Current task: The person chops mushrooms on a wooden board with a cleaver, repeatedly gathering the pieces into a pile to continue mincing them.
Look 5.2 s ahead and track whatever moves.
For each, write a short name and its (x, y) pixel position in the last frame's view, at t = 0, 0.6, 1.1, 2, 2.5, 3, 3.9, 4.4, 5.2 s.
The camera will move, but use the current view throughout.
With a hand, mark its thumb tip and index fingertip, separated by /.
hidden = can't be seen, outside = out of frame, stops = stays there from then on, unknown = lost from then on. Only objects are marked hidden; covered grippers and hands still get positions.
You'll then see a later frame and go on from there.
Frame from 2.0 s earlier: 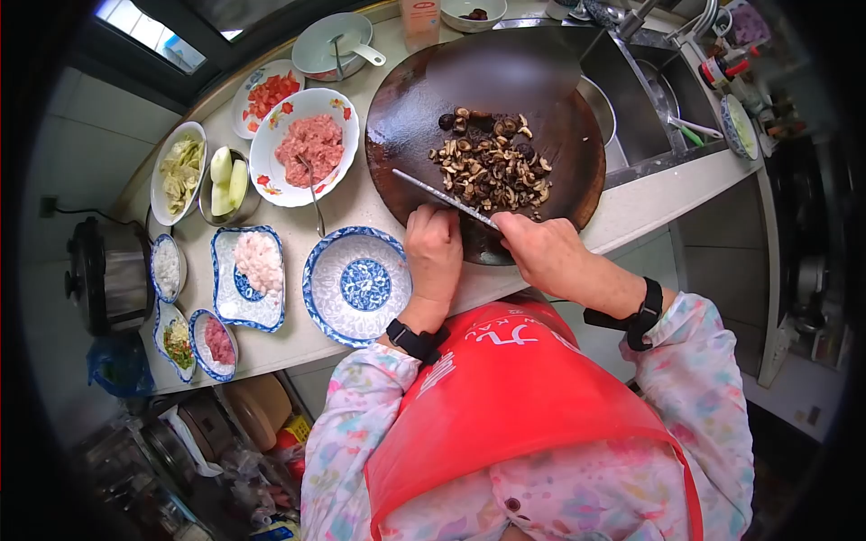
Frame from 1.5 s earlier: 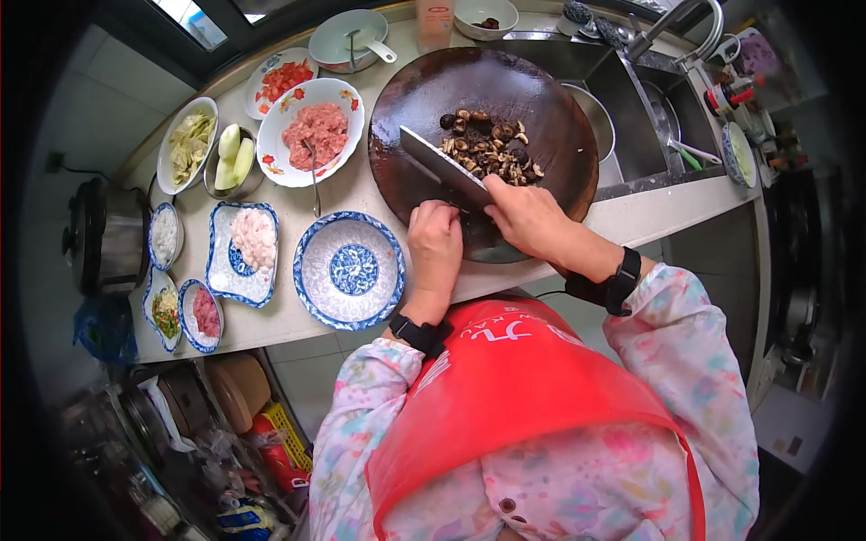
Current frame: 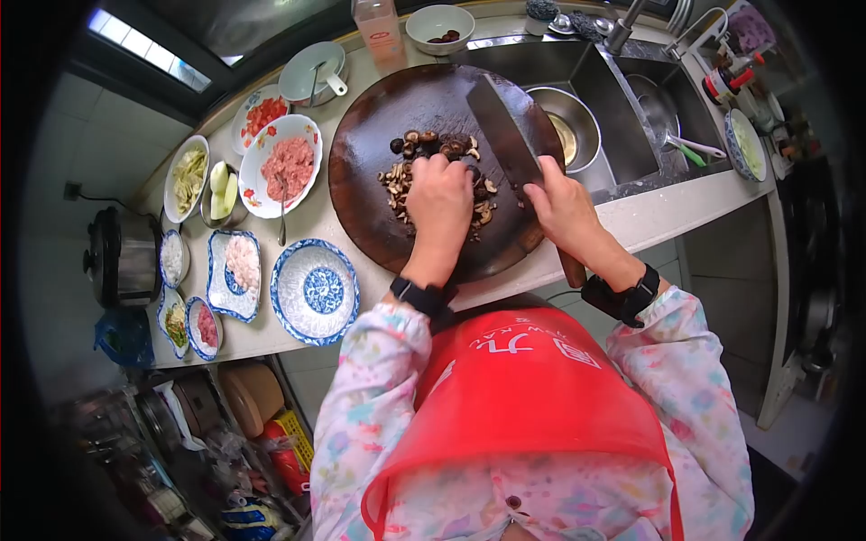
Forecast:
steel cleaver: (506, 135) (515, 138) (517, 136) (411, 256) (409, 256) (403, 250) (389, 243) (390, 257) (389, 219)
dark mushroom cap: (398, 145) (392, 143) (372, 153) hidden hidden hidden hidden hidden hidden
left hand: (467, 175)/(461, 172) (397, 145)/(386, 134) (378, 159)/(374, 148) (415, 254)/(407, 247) (413, 254)/(407, 247) (410, 257)/(408, 251) (408, 259)/(406, 251) (405, 263)/(401, 254) (410, 234)/(405, 232)
right hand: (529, 185)/(539, 166) (536, 190)/(545, 174) (539, 189)/(549, 172) (488, 265)/(469, 254) (489, 264)/(458, 248) (480, 259)/(460, 246) (459, 252)/(445, 241) (464, 266)/(449, 255) (457, 244)/(452, 229)

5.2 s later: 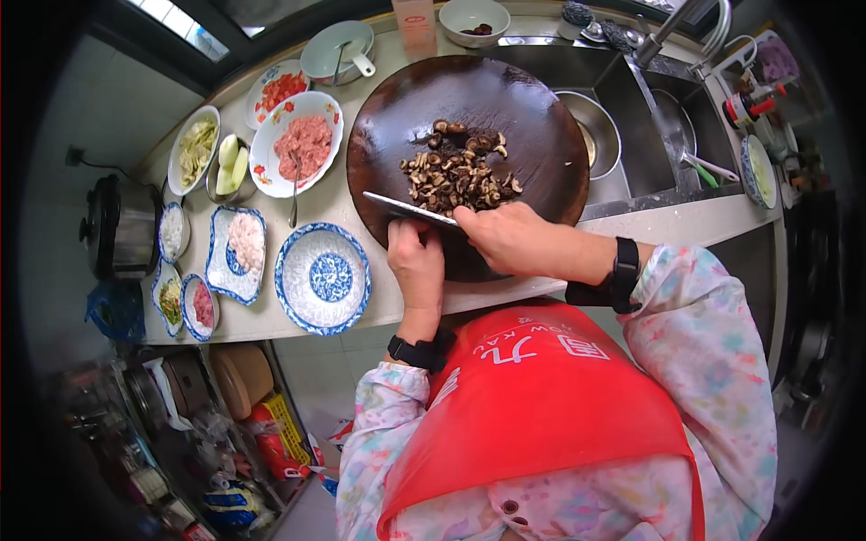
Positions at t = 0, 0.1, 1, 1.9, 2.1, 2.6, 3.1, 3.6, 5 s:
steel cleaver: (413, 210) (434, 195) (531, 144) (383, 212) (398, 191) (407, 186) (397, 194) (401, 184) (410, 226)
left hand: (431, 227)/(427, 224) (428, 215)/(424, 214) (447, 142)/(437, 128) (416, 233)/(416, 229) (428, 229)/(427, 227) (427, 229)/(428, 227) (427, 232)/(428, 230) (429, 222)/(430, 220) (425, 245)/(426, 244)
right hand: (481, 242)/(477, 226) (483, 243)/(486, 225) (560, 217)/(559, 175) (475, 258)/(424, 213) (484, 242)/(441, 195) (482, 242)/(442, 188) (480, 234)/(434, 187) (479, 229)/(445, 184) (514, 264)/(465, 226)

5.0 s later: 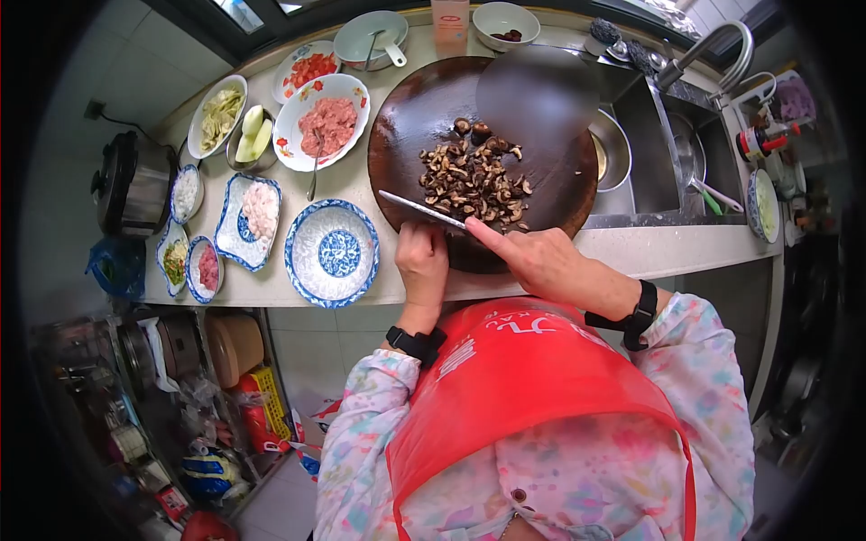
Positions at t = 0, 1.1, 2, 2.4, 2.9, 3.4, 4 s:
steel cleaver: (425, 211) (409, 205) (558, 138) (558, 136) (562, 137) (539, 140) (422, 211)
brown mushroom caps: (468, 128) (468, 128) (464, 129) (470, 130) (466, 128) (429, 227) hidden
left hand: (435, 231)/(436, 231) (437, 232)/(438, 230) (463, 126)/(465, 120) (479, 125)/(480, 113) (473, 125)/(478, 115) (433, 232)/(431, 209) (443, 241)/(443, 230)
right hand: (517, 258)/(476, 217) (496, 252)/(451, 208) (576, 207)/(586, 154) (575, 205)/(585, 152) (574, 206)/(590, 150) (568, 207)/(572, 166) (495, 249)/(481, 231)

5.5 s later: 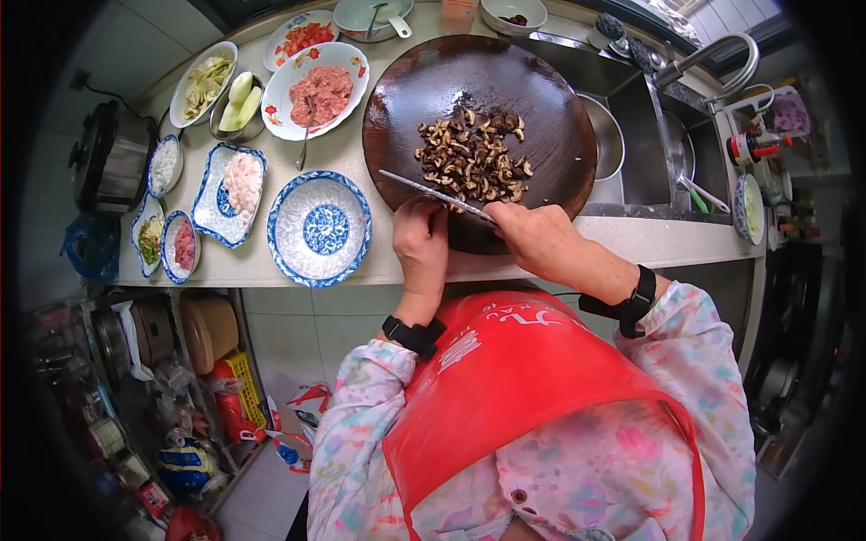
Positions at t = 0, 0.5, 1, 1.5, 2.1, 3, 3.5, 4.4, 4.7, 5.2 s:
steel cleaver: (436, 195) (437, 172) (411, 179) (402, 185) (419, 174) (402, 190) (415, 183) (573, 130) (534, 131) (446, 148)
pile of chopped mushrooms: (472, 158) (472, 158) (472, 158) (472, 158) (472, 158) (472, 158) (472, 158) (472, 158) (472, 158) (476, 135)
dark mushroom piece: hidden hidden hidden hidden hidden hidden hidden (512, 118) (413, 133) (421, 186)
left hand: (439, 211)/(433, 206) (439, 212)/(439, 205) (439, 214)/(433, 203) (435, 213)/(434, 208) (433, 204)/(431, 199) (426, 205)/(428, 204) (427, 204)/(429, 204) (507, 117)/(507, 110) (426, 138)/(420, 129) (432, 183)/(426, 173)
right hand: (509, 231)/(502, 218) (498, 222)/(493, 202) (472, 222)/(465, 203) (471, 219)/(461, 203) (489, 218)/(481, 203) (476, 222)/(463, 206) (478, 221)/(476, 203) (576, 184)/(588, 174) (553, 192)/(564, 175) (492, 190)/(499, 173)

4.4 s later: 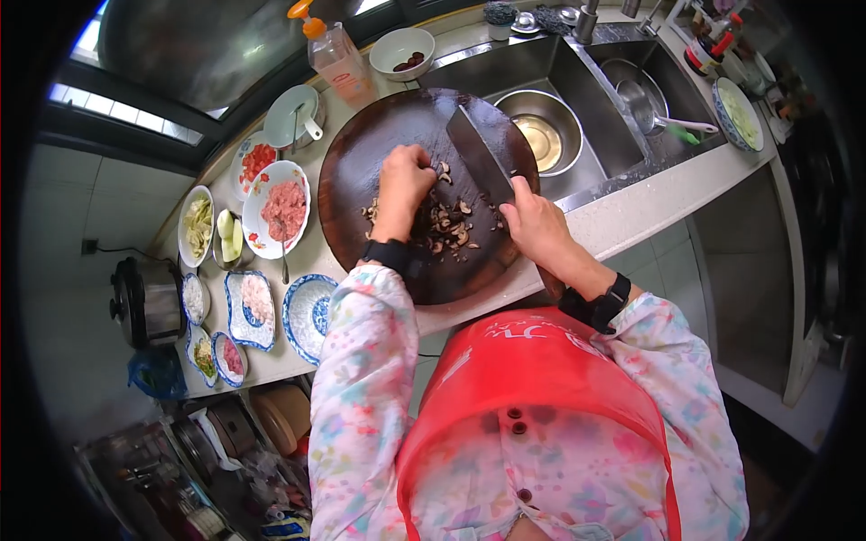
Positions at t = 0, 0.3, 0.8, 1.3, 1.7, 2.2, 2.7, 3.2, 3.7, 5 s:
steel cleaver: (480, 156) (433, 184) (375, 230) (389, 232) (376, 250) (371, 241) (366, 249) (370, 253) (376, 251) (369, 263)
pile of chopped mushrooms: (436, 216) (436, 216) (411, 195) (421, 206) stops
dark mushroom piece: (430, 168) (352, 223) (371, 267) (394, 266) hidden hidden hidden hidden hidden hidden
left hand: (425, 170)/(423, 163) (363, 224)/(358, 217) (378, 261)/(370, 256) (405, 272)/(377, 260) (404, 260)/(397, 252) (405, 265)/(400, 257) (399, 270)/(396, 266) (402, 267)/(398, 263) (404, 266)/(400, 258) (400, 272)/(399, 269)
right hand: (505, 206)/(514, 190) (473, 230)/(479, 209) (425, 250)/(426, 231) (449, 254)/(452, 243) (445, 265)/(442, 256) (439, 253)/(432, 243) (438, 260)/(427, 253) (445, 267)/(431, 258) (452, 265)/(437, 257) (443, 272)/(428, 264)

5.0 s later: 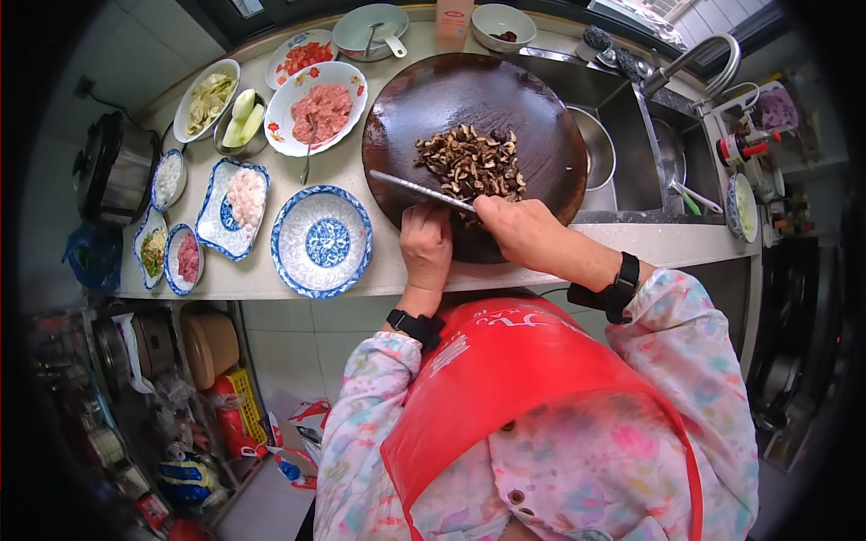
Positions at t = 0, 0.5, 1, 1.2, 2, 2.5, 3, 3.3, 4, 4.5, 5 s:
steel cleaver: (424, 192) (439, 166) (562, 138) (553, 133) (437, 204) (434, 202) (429, 201) (425, 186) (445, 204) (469, 209) (477, 163)
left hand: (442, 215)/(445, 211) (449, 203)/(450, 199) (507, 132)/(504, 126) (505, 133)/(502, 123) (436, 212)/(435, 208) (435, 210)/(435, 207) (434, 211)/(435, 210) (433, 210)/(435, 209) (431, 220)/(433, 206) (394, 151)/(390, 147) (403, 110)/(399, 110)
right hand: (498, 229)/(489, 214) (488, 212)/(489, 200) (571, 190)/(580, 184) (565, 192)/(572, 186) (506, 245)/(499, 229) (507, 240)/(500, 221) (503, 235)/(494, 218) (493, 228)/(485, 211) (518, 254)/(508, 225) (536, 241)/(534, 219) (539, 181)/(535, 166)

